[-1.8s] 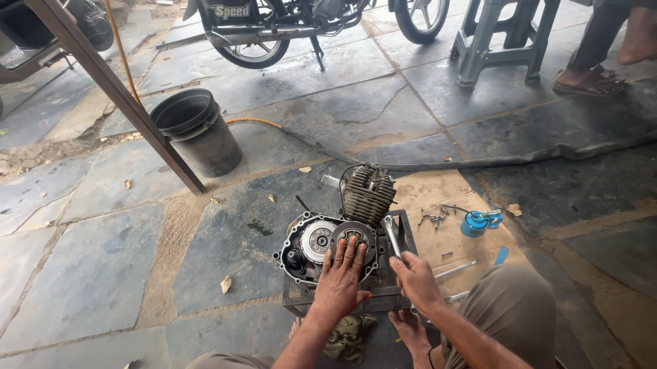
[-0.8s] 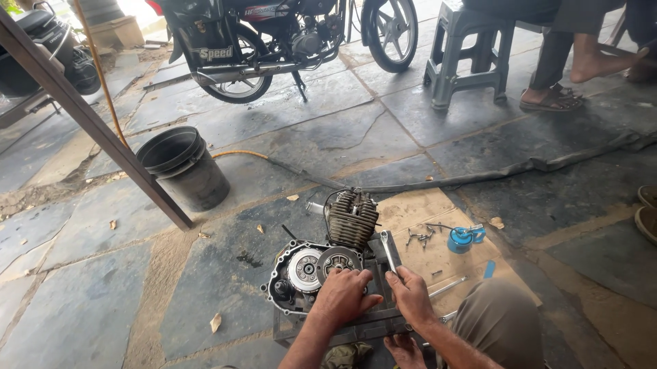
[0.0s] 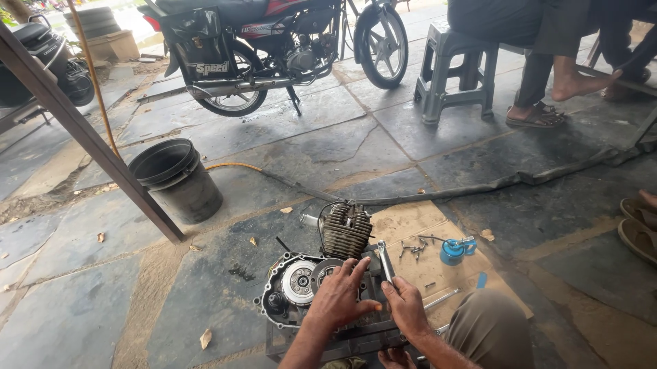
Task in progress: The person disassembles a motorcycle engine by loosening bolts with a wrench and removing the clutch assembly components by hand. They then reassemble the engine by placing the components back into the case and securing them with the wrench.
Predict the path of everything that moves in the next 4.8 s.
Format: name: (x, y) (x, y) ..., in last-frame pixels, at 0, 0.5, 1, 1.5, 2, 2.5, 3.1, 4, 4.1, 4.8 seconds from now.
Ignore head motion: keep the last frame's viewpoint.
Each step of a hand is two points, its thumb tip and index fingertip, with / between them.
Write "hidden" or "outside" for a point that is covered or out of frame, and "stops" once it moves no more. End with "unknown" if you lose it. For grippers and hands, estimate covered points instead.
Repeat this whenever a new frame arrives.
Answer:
silver ring wrench: (392, 286) (401, 292) (407, 297) (403, 301) (404, 304) (404, 306) (399, 296) (385, 302) stops
left hand: (383, 314)/(365, 257) (324, 300)/(317, 267) (252, 299)/(258, 283) (267, 296)/(259, 280) (270, 298)/(257, 282) (268, 295)/(255, 280) (280, 291)/(268, 277) (271, 300)/(267, 291) (274, 300)/(268, 292) (280, 294)/(273, 290)
right hand: (385, 282)/(384, 293) (396, 288)/(393, 286) (404, 304)/(402, 290) (401, 307)/(397, 295) (401, 308)/(398, 297) (401, 309)/(397, 296) (394, 306)/(392, 294) (381, 301)/(379, 305) stops

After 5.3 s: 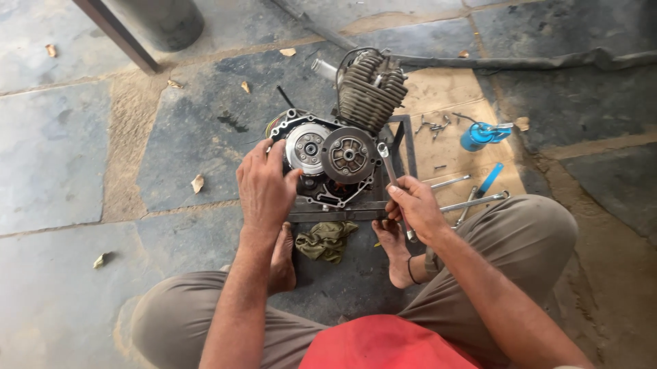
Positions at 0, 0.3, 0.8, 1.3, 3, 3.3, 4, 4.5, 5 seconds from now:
silver ring wrench: (396, 191) (395, 196) (394, 200) (395, 201) hidden hidden (648, 207) (463, 271) (452, 242)
left hand: (300, 172)/(281, 144) (356, 197)/(334, 139) (367, 195)/(353, 133) (373, 191)/(355, 136) (371, 185)/(351, 137) (370, 187)/(350, 140) (374, 190)/(350, 138) (367, 192)/(345, 141) (364, 194)/(345, 143)
right hand: (391, 187)/(388, 192) (388, 192)/(386, 195) (388, 195)/(385, 198) (389, 195)/(386, 201) (367, 263)/(370, 262) (369, 236)/(373, 232) (641, 194)/(633, 203) (465, 266)/(462, 260) (453, 238)/(450, 236)

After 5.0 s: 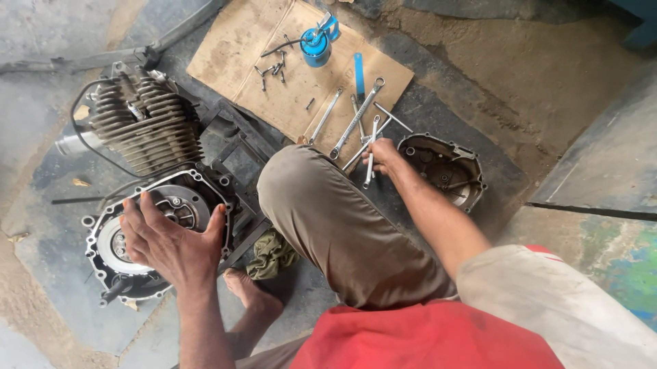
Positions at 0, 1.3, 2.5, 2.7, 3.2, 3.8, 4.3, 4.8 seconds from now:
left hand: (223, 210)/(141, 195) (229, 207)/(145, 169) (239, 207)/(164, 161) (240, 206)/(164, 160) (239, 195)/(163, 176) (228, 219)/(136, 191) (163, 247)/(50, 230) (165, 242)/(57, 226)
right hand: (369, 146)/(366, 147) (416, 26)/(411, 7) (227, 110)/(185, 115) (233, 110)/(195, 114) (152, 164)/(125, 165) (189, 215)/(160, 172) (188, 243)/(150, 183) (200, 233)/(149, 192)

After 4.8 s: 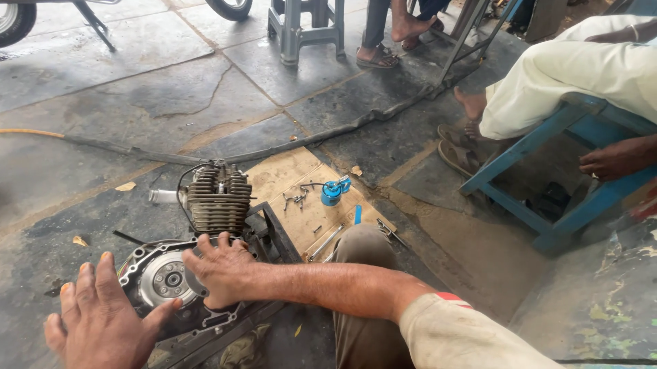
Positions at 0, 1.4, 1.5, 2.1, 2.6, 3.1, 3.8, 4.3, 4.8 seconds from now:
dark round clutch drum: (214, 271) (212, 269) (212, 266) (210, 269) (211, 272) (212, 269) (225, 264) (213, 258) (212, 265)
left hand: (177, 301)/(98, 257) (192, 312)/(144, 261) (192, 312)/(144, 261) (194, 313)/(142, 263) (196, 308)/(145, 261) (183, 292)/(142, 260) (181, 286)/(146, 256) (166, 277)/(153, 259) (174, 267)/(154, 245)
right hand: (211, 301)/(187, 252) (205, 305)/(197, 238) (208, 302)/(194, 239) (221, 312)/(179, 260) (233, 291)/(177, 277) (216, 310)/(181, 250) (246, 295)/(178, 285) (220, 293)/(195, 234) (240, 271)/(181, 275)

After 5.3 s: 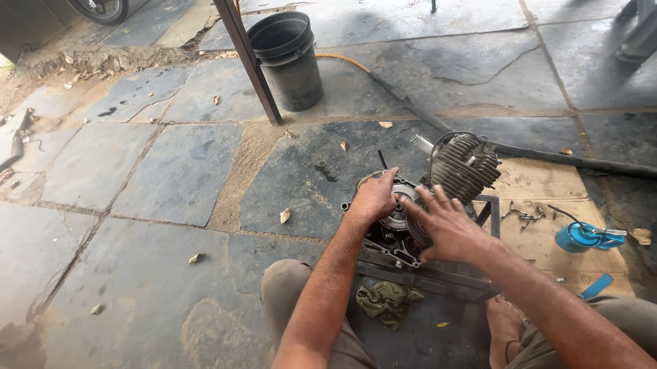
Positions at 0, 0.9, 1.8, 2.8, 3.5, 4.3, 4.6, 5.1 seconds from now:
left hand: (396, 196)/(395, 167) (401, 192)/(393, 165) (408, 194)/(395, 170) (417, 182)/(395, 165) (414, 181)/(396, 163) (382, 185)/(367, 169) (381, 207)/(364, 193) (389, 219)/(381, 197)
right hand: (426, 250)/(406, 198) (433, 240)/(400, 209) (428, 246)/(404, 207) (412, 254)/(405, 198) (423, 252)/(390, 211) (401, 239)/(432, 182) (402, 246)/(419, 186) (412, 257)/(382, 229)

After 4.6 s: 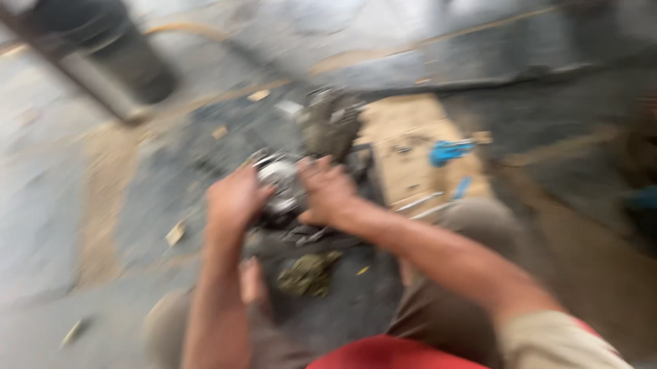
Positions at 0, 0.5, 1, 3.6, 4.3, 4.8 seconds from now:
left hand: (273, 191)/(250, 183) (288, 200)/(272, 181) (326, 232)/(311, 181) (325, 227)/(317, 196) (306, 211)/(304, 192) (308, 202)/(307, 187)
right hand: (305, 223)/(303, 159) (319, 230)/(281, 214) (353, 239)/(329, 192) (350, 230)/(331, 197) (361, 234)/(344, 195) (352, 232)/(334, 194)

